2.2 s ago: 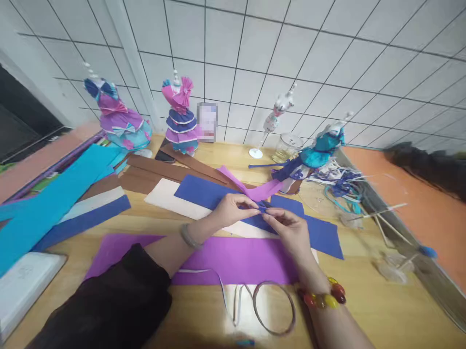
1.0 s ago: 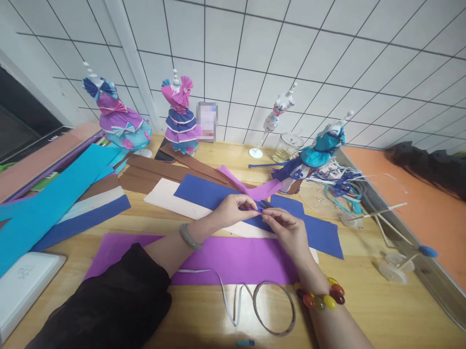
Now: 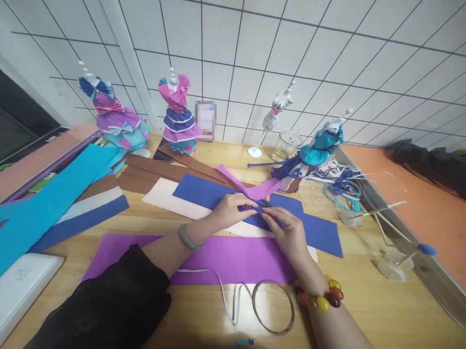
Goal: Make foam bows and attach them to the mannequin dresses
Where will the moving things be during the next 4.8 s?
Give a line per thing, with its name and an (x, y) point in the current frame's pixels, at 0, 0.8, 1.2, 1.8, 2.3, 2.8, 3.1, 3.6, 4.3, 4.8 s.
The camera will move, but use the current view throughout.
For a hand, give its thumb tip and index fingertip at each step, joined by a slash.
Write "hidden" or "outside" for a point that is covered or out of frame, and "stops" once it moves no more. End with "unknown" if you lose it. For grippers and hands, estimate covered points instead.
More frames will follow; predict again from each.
left hand: (257, 212)/(258, 208) (254, 213)/(255, 212) (254, 214)/(257, 209) (253, 212)/(253, 211) (254, 215)/(257, 208) (255, 214)/(256, 214) stops

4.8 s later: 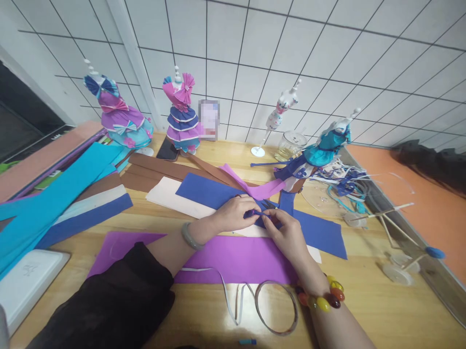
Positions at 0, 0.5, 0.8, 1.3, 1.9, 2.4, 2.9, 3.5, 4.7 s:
left hand: (256, 216)/(262, 215) (258, 208)/(261, 202) (259, 211)/(261, 204) (259, 214)/(263, 206) (259, 212)/(263, 201) (260, 213)/(263, 200) (257, 216)/(264, 213) (256, 214)/(260, 213) (254, 208)/(256, 209)
right hand: (266, 218)/(262, 216) (267, 217)/(263, 214) (266, 218)/(263, 214) (267, 217)/(263, 213) (267, 217)/(264, 214) (267, 217)/(264, 214) (265, 219)/(260, 216) (265, 219)/(260, 216) (275, 212)/(272, 205)

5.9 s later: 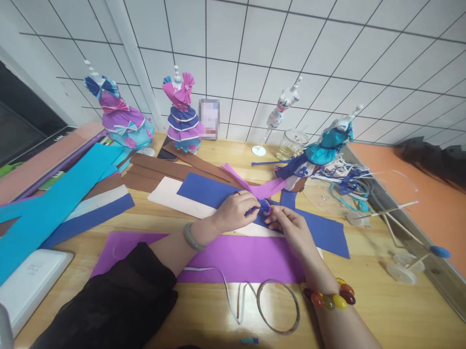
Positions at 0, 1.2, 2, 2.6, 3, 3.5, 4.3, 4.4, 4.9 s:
small blue and purple foam bow: (264, 207) (263, 209) (263, 209) (252, 190) (253, 190) (253, 190) (262, 209) stops
left hand: (257, 209)/(260, 210) (258, 213)/(259, 215) (257, 213)/(258, 213) (250, 196)/(250, 195) (250, 196)/(250, 194) (250, 195)/(250, 195) (258, 217)/(260, 217) stops
right hand: (275, 209)/(269, 212) (270, 212)/(266, 212) (268, 214)/(267, 206) (286, 208)/(282, 202) (301, 208)/(298, 205) (304, 203)/(301, 209) (266, 220)/(261, 214) stops

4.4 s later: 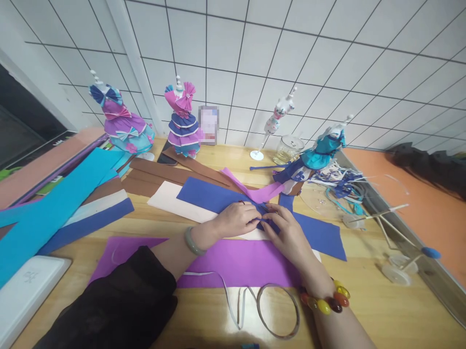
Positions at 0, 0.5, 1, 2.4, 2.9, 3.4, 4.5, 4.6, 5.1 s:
small blue and purple foam bow: (261, 212) (261, 212) (261, 212) (259, 206) (255, 203) (253, 207) (243, 183) (242, 182) (229, 166)
roll of thin double-sided tape: (278, 310) (278, 310) (278, 310) (278, 310) (264, 325) (278, 316) (274, 310) (275, 309) (269, 291)
left hand: (257, 220)/(258, 220) (258, 220)/(260, 220) (258, 221)/(259, 221) (254, 208)/(256, 210) (251, 206)/(252, 209) (255, 208)/(253, 212) (243, 184)/(240, 192) (243, 183)/(239, 191) (228, 169)/(226, 174)
right hand: (265, 223)/(261, 219) (266, 223)/(262, 221) (265, 223)/(261, 221) (223, 278)/(225, 277) (225, 268)/(228, 276) (259, 227)/(258, 231) (258, 226)/(255, 230) (256, 226)/(255, 231) (251, 239)/(247, 236)

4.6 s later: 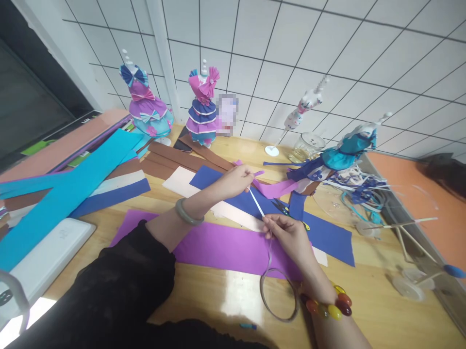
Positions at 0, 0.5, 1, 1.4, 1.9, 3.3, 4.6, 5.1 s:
small blue and purple foam bow: (257, 174) (245, 157) (237, 149) (234, 159) (272, 201) (270, 200) (277, 194) (279, 195)
roll of thin double-sided tape: (279, 295) (274, 278) (273, 268) (274, 261) (274, 257) (267, 236) (261, 226) (258, 221)
left hand: (257, 175)/(252, 183) (244, 160)/(241, 165) (235, 153)/(234, 158) (230, 160)/(229, 162) (268, 202)/(269, 206) (269, 202)/(266, 206) (280, 199)/(277, 201) (277, 199)/(275, 201)
right hand: (266, 219)/(263, 223) (260, 230)/(255, 227) (264, 225)/(258, 226) (271, 220)/(265, 218) (271, 221)/(264, 214) (272, 220)/(269, 217) (275, 215)/(273, 207) (276, 215)/(275, 203)

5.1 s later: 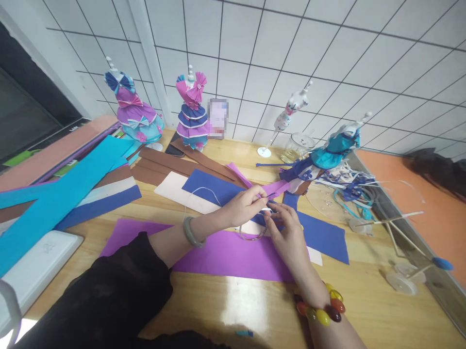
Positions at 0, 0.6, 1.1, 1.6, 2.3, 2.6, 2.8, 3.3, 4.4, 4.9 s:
small blue and purple foam bow: (270, 197) (268, 193) (281, 207) (271, 198) (272, 199) (274, 200) (274, 199) (270, 197) (272, 202) (269, 202)
left hand: (268, 200)/(267, 203) (266, 197)/(266, 200) (279, 211)/(275, 214) (269, 201)/(268, 203) (270, 202)/(270, 206) (273, 205)/(271, 208) (271, 205)/(269, 208) (268, 201)/(267, 204) (269, 206)/(268, 208) (265, 205)/(265, 208)
right hand: (269, 216)/(267, 205) (274, 216)/(269, 210) (267, 219)/(267, 216) (275, 217)/(272, 211) (271, 218)/(270, 214) (271, 220)/(268, 215) (272, 220)/(267, 215) (268, 222)/(264, 216) (274, 215)/(274, 210) (274, 216)/(271, 212)

